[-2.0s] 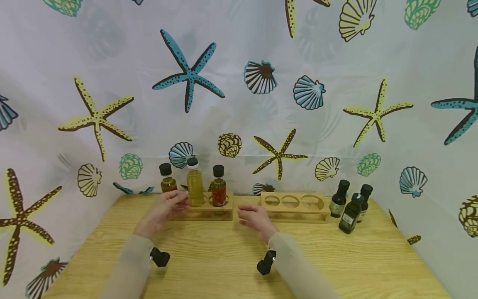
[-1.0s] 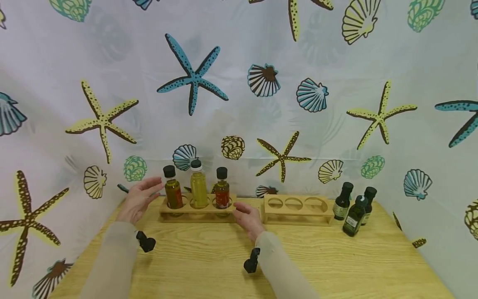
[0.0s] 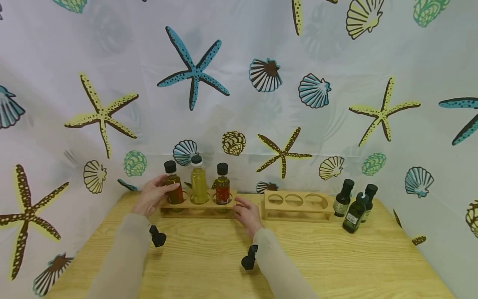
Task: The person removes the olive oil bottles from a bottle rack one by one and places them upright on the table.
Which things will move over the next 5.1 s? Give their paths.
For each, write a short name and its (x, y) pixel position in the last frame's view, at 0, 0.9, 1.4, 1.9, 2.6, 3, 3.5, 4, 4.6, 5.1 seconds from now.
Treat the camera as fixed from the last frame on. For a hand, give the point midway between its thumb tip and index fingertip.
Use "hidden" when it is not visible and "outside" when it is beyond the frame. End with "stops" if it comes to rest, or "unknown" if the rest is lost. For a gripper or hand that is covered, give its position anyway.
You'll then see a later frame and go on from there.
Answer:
olive oil bottle with red label: (174, 186) (174, 185) (171, 185) (167, 176) (141, 178) (133, 185) (127, 192) stops
left hand: (169, 175) (171, 177) (168, 175) (163, 165) (140, 167) (133, 173) (128, 177) (127, 178) (123, 177) (142, 174)

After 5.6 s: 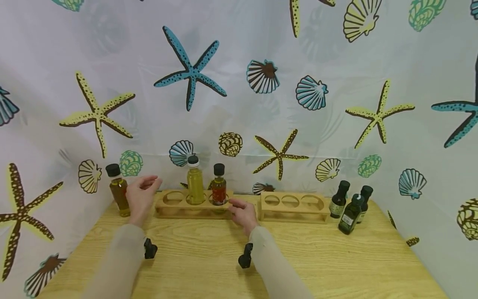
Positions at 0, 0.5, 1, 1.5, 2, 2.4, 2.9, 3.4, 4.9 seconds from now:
tall pale yellow oil bottle: (195, 182) (195, 182) (195, 182) (195, 183) (195, 182) (195, 182) (195, 182) (194, 179) (158, 185)
left hand: (155, 174) (169, 173) (184, 172) (189, 171) (192, 172) (189, 172) (190, 172) (187, 167) (150, 170)

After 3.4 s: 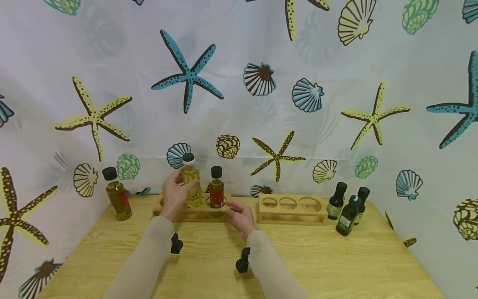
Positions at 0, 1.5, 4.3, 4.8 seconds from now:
tall pale yellow oil bottle: (192, 182) (155, 188) hidden (100, 209)
left hand: (185, 169) (147, 172) unknown

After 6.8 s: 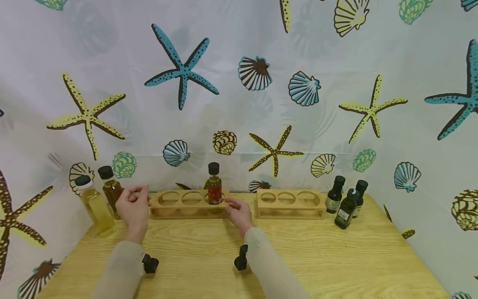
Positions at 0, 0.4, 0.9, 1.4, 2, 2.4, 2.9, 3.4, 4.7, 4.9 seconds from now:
olive oil bottle with red label: (214, 186) (214, 186) (214, 186) (214, 186) (214, 186) (214, 187) (214, 187) (214, 187) (205, 180) (202, 178)
left hand: (144, 182) (165, 181) (178, 179) (188, 178) (201, 174) (204, 172) (208, 172) (210, 177) (199, 167) (196, 164)

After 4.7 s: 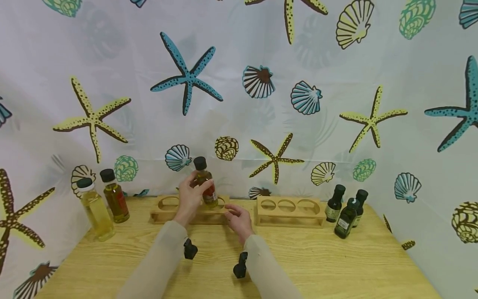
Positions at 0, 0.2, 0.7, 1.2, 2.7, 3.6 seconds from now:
olive oil bottle with red label: (206, 184) (203, 182) (193, 183) (181, 189) (130, 208) (134, 205)
left hand: (201, 172) (197, 169) (189, 170) (178, 175) (132, 189) (135, 188)

